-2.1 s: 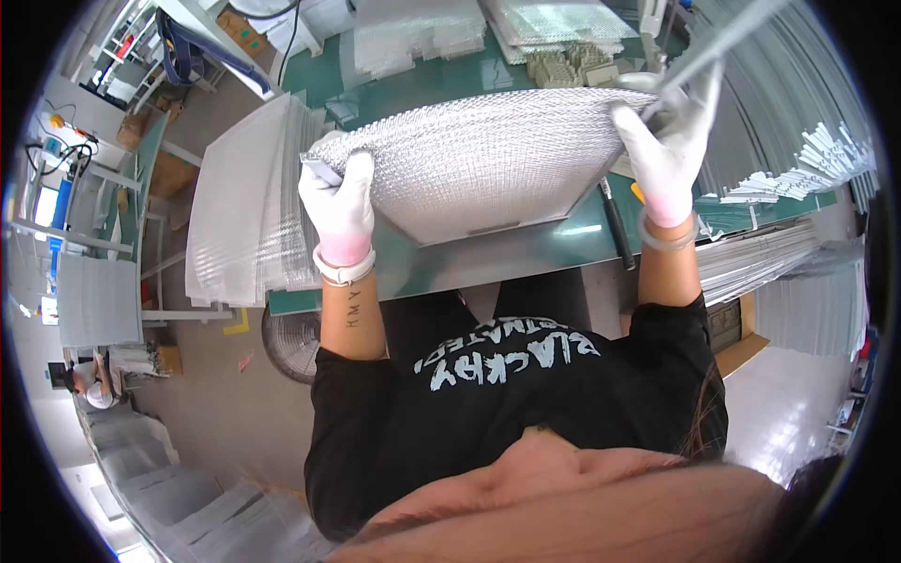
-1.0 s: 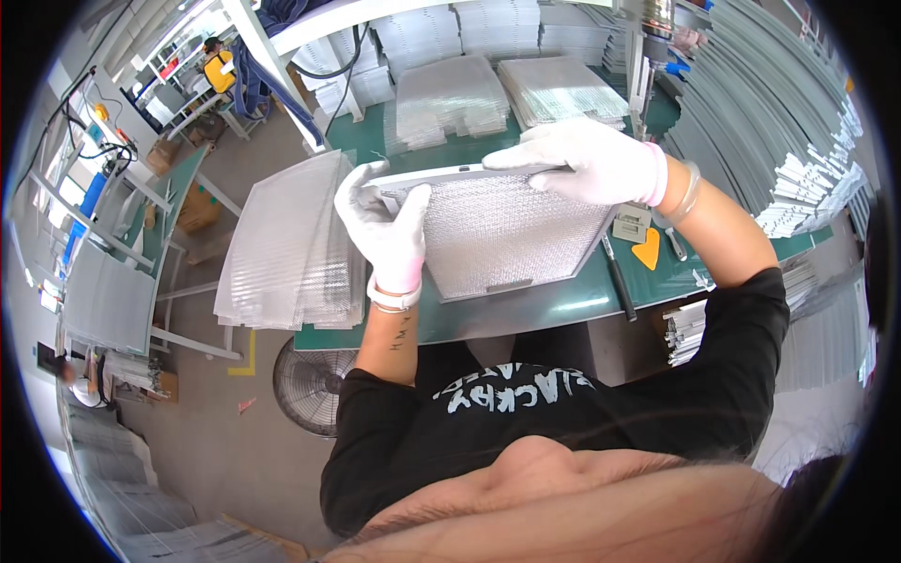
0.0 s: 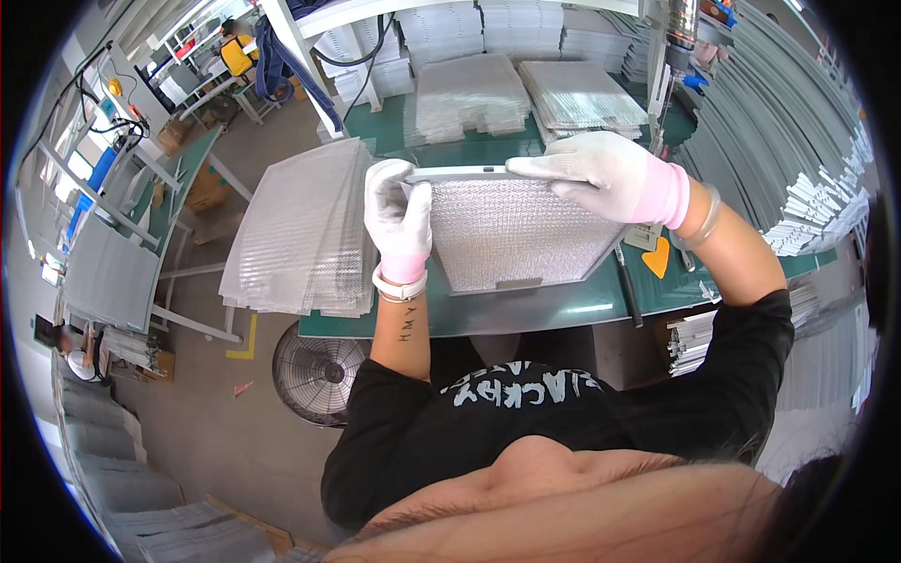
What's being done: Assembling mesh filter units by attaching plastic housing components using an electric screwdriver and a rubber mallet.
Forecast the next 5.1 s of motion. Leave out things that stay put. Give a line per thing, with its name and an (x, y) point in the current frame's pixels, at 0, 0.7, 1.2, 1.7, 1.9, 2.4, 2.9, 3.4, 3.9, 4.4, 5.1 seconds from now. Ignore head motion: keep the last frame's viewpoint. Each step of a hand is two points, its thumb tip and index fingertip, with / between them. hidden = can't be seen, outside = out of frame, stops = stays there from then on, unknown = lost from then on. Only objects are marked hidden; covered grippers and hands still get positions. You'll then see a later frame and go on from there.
metal-framed mesh filter panel: (518, 228) (587, 220) (524, 212) (513, 214) (513, 214) (509, 220) (504, 207) (504, 204) (500, 205) (490, 229) (508, 258)
yellow-tipped mallet with black grip: (624, 277) (680, 264) (718, 253) (721, 204) (720, 229) (631, 273) stops
orange electric screwdriver with gray screw feeder: (679, 31) (679, 31) (679, 31) (679, 31) (679, 31) (679, 31) (662, 92) (648, 95) (624, 102) (624, 139) (702, 109)
left hand: (425, 184)/(406, 166) (557, 176)/(589, 158) (627, 237)/(638, 173) (622, 220)/(619, 161) (625, 219)/(624, 163) (619, 239)/(613, 231) (630, 217)/(610, 209) (629, 222)/(621, 203) (631, 234)/(628, 205) (617, 242)/(611, 213) (510, 351)/(500, 347)
right hand: (567, 187)/(512, 162) (621, 287)/(631, 265) (718, 315)/(729, 263) (736, 278)/(736, 227) (723, 289)/(735, 244) (664, 204)/(676, 167) outside (700, 10)/(680, 12) (659, 40)/(626, 38) (629, 67)/(601, 46) (722, 22)/(707, 8)

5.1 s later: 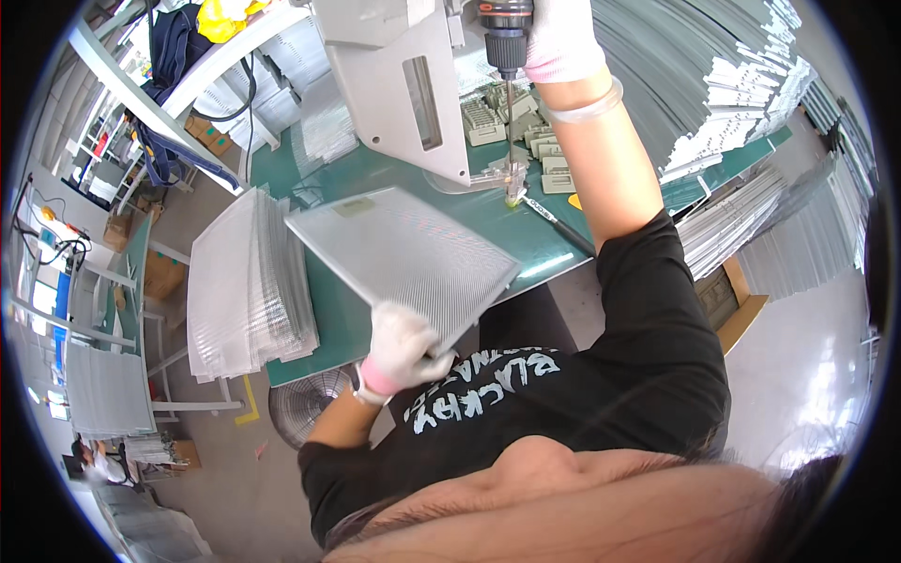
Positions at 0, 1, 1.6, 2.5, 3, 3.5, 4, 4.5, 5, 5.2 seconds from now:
metal-framed mesh filter panel: (408, 260) (480, 327) (477, 329) (479, 327) (417, 263) (418, 238) (589, 185) hidden hidden hidden
orange electric screwdriver with gray screw feeder: (472, 35) (422, 143) (398, 192) (396, 194) (451, 43) outside stops
left hand: (445, 348)/(431, 349) (466, 313)/(441, 316) (462, 318)/(446, 310) (468, 315)/(459, 291) (383, 178)/(364, 182) (369, 141)/(351, 140) (320, 335)/(272, 295) (269, 370)/(247, 346) (265, 376)/(244, 347) (259, 365)/(226, 349)
right hand: outside (469, 31)/(449, 26) (428, 163)/(411, 139) (433, 144)/(394, 125) unknown

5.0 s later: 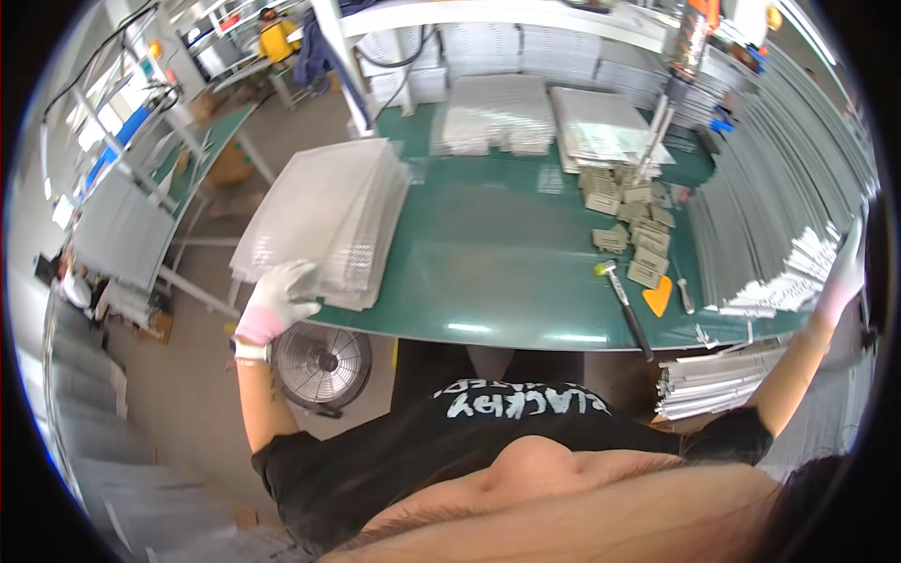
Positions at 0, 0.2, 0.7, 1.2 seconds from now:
thin unframed mesh sheet: (313, 214) (313, 214) (310, 218) (284, 205)
left hand: (312, 301)/(308, 265) (309, 288)/(284, 257) (296, 275)/(261, 254) (315, 300)/(255, 273)
right hand: (855, 224)/(858, 210) (717, 269)/(719, 246) (366, 221)/(377, 181) (365, 210)/(362, 177)

